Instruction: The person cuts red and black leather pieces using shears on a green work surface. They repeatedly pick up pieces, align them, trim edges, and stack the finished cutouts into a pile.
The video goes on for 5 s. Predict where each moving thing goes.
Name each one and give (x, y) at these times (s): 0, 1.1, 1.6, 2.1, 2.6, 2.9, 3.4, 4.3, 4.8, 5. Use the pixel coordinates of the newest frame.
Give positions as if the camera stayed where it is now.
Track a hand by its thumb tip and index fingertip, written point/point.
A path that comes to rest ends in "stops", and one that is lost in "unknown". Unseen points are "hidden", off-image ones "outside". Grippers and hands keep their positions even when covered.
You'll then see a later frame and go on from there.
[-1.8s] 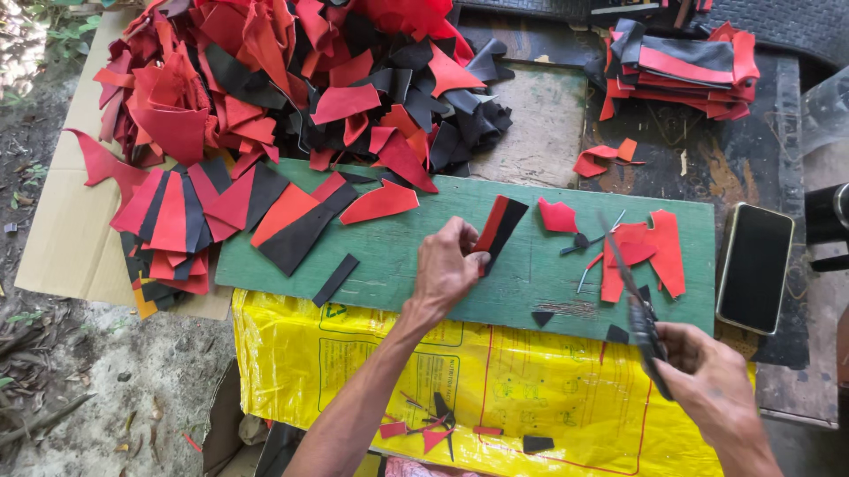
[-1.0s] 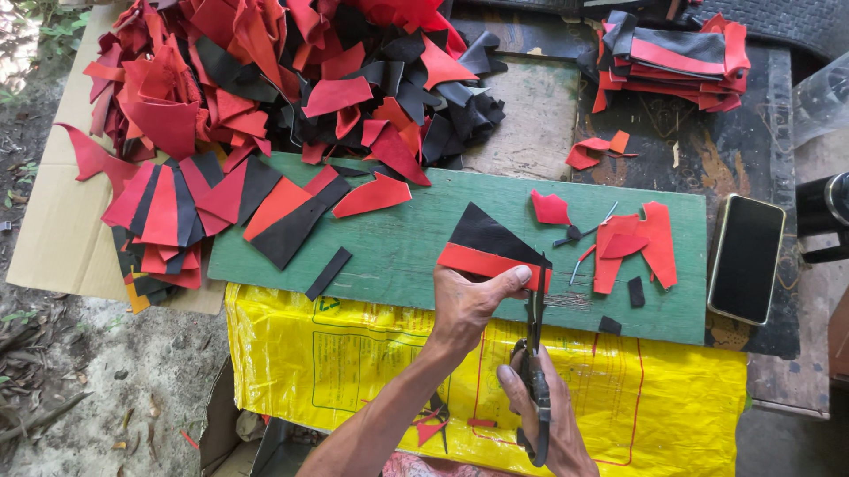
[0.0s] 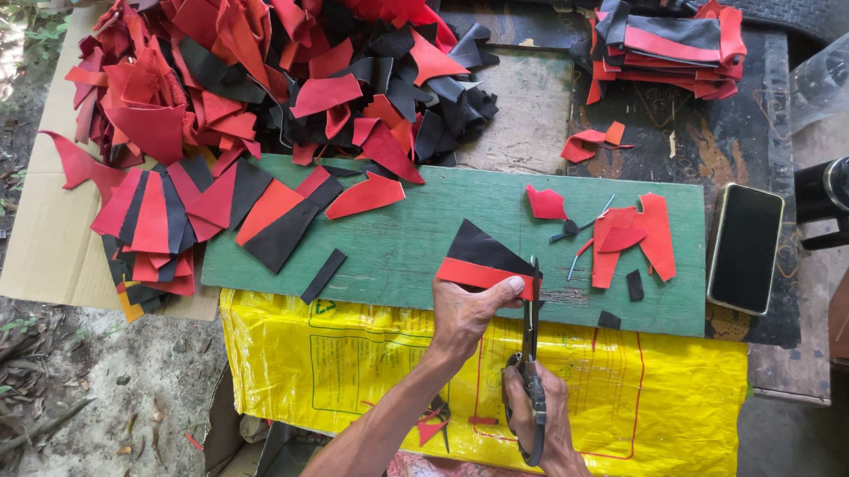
black-handled metal shears: (529, 352) (591, 259) (597, 265) stops
red and black striped leather piece: (482, 262) (464, 206) (467, 211) (463, 210) (464, 206) (467, 203) (467, 203) (462, 207) stops
curved red leather scrap: (366, 196) (366, 196) (374, 194) (385, 193) (482, 175) stops
left hand: (517, 278)/(510, 270) (453, 219)/(450, 217) (371, 208)/(347, 182) (365, 197)/(355, 186) (453, 155)/(459, 145) (456, 159)/(459, 149) (452, 158)/(460, 150) (445, 158)/(461, 152) (418, 158)/(428, 144) (446, 180)/(453, 172)
right hand: (510, 372)/(513, 388) (584, 303)/(621, 276) (481, 260)/(477, 211) (471, 258)/(464, 198) (464, 253)/(468, 208) (466, 251)/(472, 206) (468, 253)/(471, 209) stops

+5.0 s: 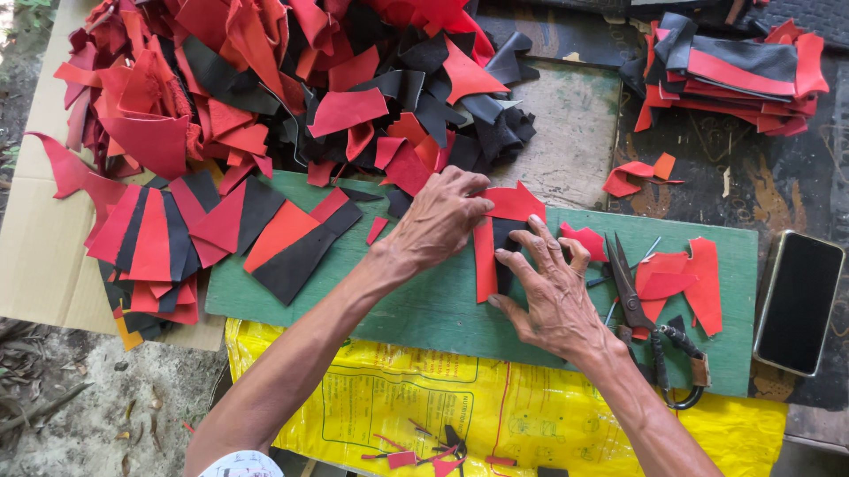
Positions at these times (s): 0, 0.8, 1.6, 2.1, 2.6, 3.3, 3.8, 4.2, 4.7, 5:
left hand: (477, 215)/(486, 207) (472, 206)/(489, 195) (479, 212)/(489, 201) (480, 244)/(474, 230) (479, 247)/(479, 225) (476, 233)/(473, 216) (474, 243)/(471, 214) stops
right hand: (494, 304)/(499, 255) (495, 302)/(497, 253) (494, 302)/(498, 255) (495, 290)/(498, 256) (496, 274)/(491, 229) (496, 272)/(490, 228) (493, 270)/(487, 227) (492, 267)/(490, 226) (491, 287)/(485, 248) (506, 312)/(505, 272)

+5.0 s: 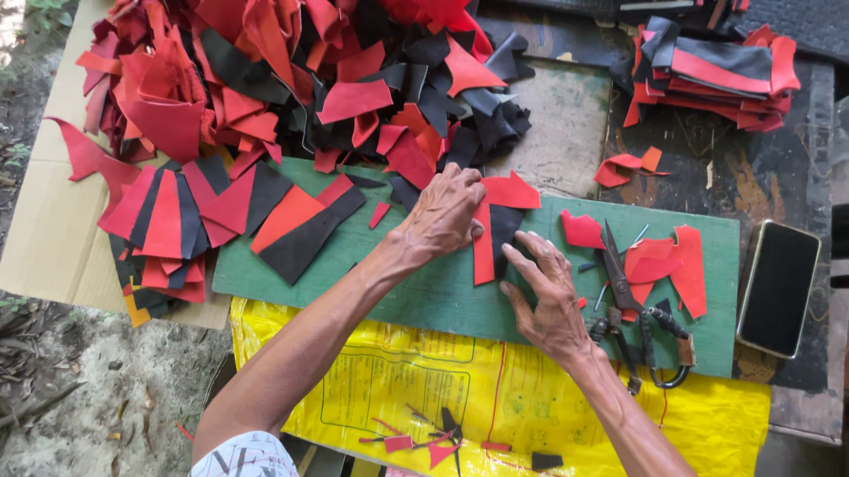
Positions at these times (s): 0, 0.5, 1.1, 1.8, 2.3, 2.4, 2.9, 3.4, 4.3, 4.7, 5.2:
small black leather patch: (403, 192) (379, 232) (354, 273) (421, 267) (487, 305) (486, 306) (487, 297) (486, 295) (486, 296) (486, 296) (487, 305)
left hand: (474, 226)/(478, 196) (476, 218)/(477, 182) (355, 283)/(343, 266) (412, 270)/(404, 268) (466, 313)/(453, 295) (463, 319)/(452, 287) (471, 319)/(462, 288) (467, 310)/(459, 284) (464, 308)/(459, 283) (451, 304)/(449, 278) (479, 318)/(464, 293)
right hand: (506, 288)/(506, 248) (522, 282)/(524, 251) (583, 285)/(581, 262) (590, 284)/(586, 259) (516, 321)/(519, 295) (508, 321)/(513, 294) (503, 311)/(510, 287) (502, 308)/(513, 286) (500, 308)/(511, 287) (501, 308)/(512, 287) (513, 305)/(518, 288)

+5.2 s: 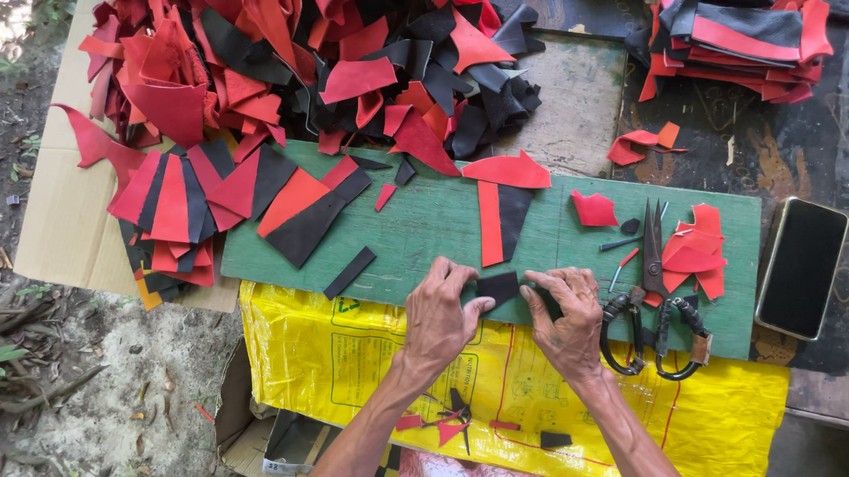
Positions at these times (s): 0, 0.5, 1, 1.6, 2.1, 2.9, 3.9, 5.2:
red and black striped leather piece: (501, 221) (501, 221) (501, 221) (501, 221) (501, 221) (501, 221) (501, 221) (495, 238)
small black leather patch: (497, 289) (510, 330) (499, 284) (497, 279) (496, 278) (496, 277) (495, 283) (463, 294)
left hand: (489, 303)/(474, 278) (493, 320)/(493, 277) (478, 288)/(477, 288) (476, 302)/(471, 256) (476, 300)/(470, 257) (477, 298)/(473, 260) (479, 202)/(475, 176) (456, 307)/(452, 293)
right hand: (524, 289)/(530, 272) (512, 313)/(508, 275) (512, 307)/(518, 278) (509, 301)/(515, 278) (511, 302)/(515, 281) (512, 298)/(516, 280) (566, 252)/(569, 231) (508, 250)/(480, 235)

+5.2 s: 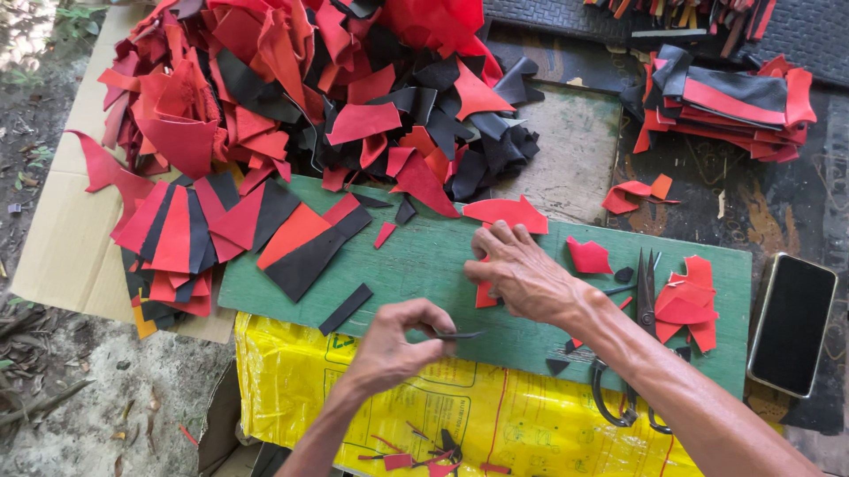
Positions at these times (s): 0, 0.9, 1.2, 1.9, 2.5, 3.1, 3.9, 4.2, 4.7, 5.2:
red and black striped leather piece: (491, 280) (480, 323) (711, 187) (803, 89) (795, 88) (790, 79) (781, 85) (776, 85) (805, 75) (805, 75)
curved red leather scrap: (507, 213) (507, 213) (507, 213) (507, 213) (507, 213) (507, 213) (507, 213) (507, 213) (507, 213) (534, 218)
small black leather patch: (458, 335) (439, 283) (546, 175) (706, 91) (699, 85) (697, 86) stops
left hand: (450, 347)/(446, 332) (431, 279)/(431, 273) (542, 169)/(544, 136) (719, 64)/(714, 49) (714, 67)/(708, 49) (716, 67)/(713, 47) (713, 69)/(707, 48) (715, 71)/(708, 49) (672, 9)/(653, 0) (625, 34)/(624, 15)
right hand: (503, 292)/(477, 276) (483, 319)/(485, 288) (734, 203)/(761, 162) (846, 66)/(848, 55) (838, 75)/(841, 60) (783, 122)/(793, 57) (793, 120)/(782, 60) (788, 122)/(780, 60) (737, 145)/(733, 122) (548, 226)/(549, 209)

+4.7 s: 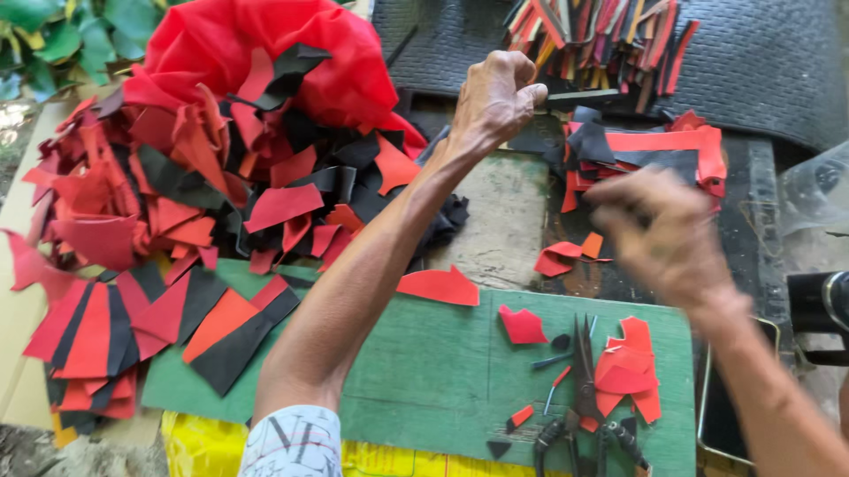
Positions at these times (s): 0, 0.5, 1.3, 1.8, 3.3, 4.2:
red and black striped leather piece: (653, 152) (653, 152) (721, 151) (718, 153) (686, 141) (688, 144)
curved red leather scrap: (439, 286) (428, 291) (749, 142) (735, 158) stops
left hand: (541, 89)/(527, 79) (499, 114)/(498, 96) (681, 177)/(696, 173) (681, 175)/(692, 175) (687, 214)/(724, 187) (670, 204)/(679, 201)
right hand: (604, 219)/(598, 197) (448, 296)/(447, 280) (778, 142)/(792, 133) (755, 164)/(774, 150) (756, 164)/(770, 154) (747, 180)/(761, 156)

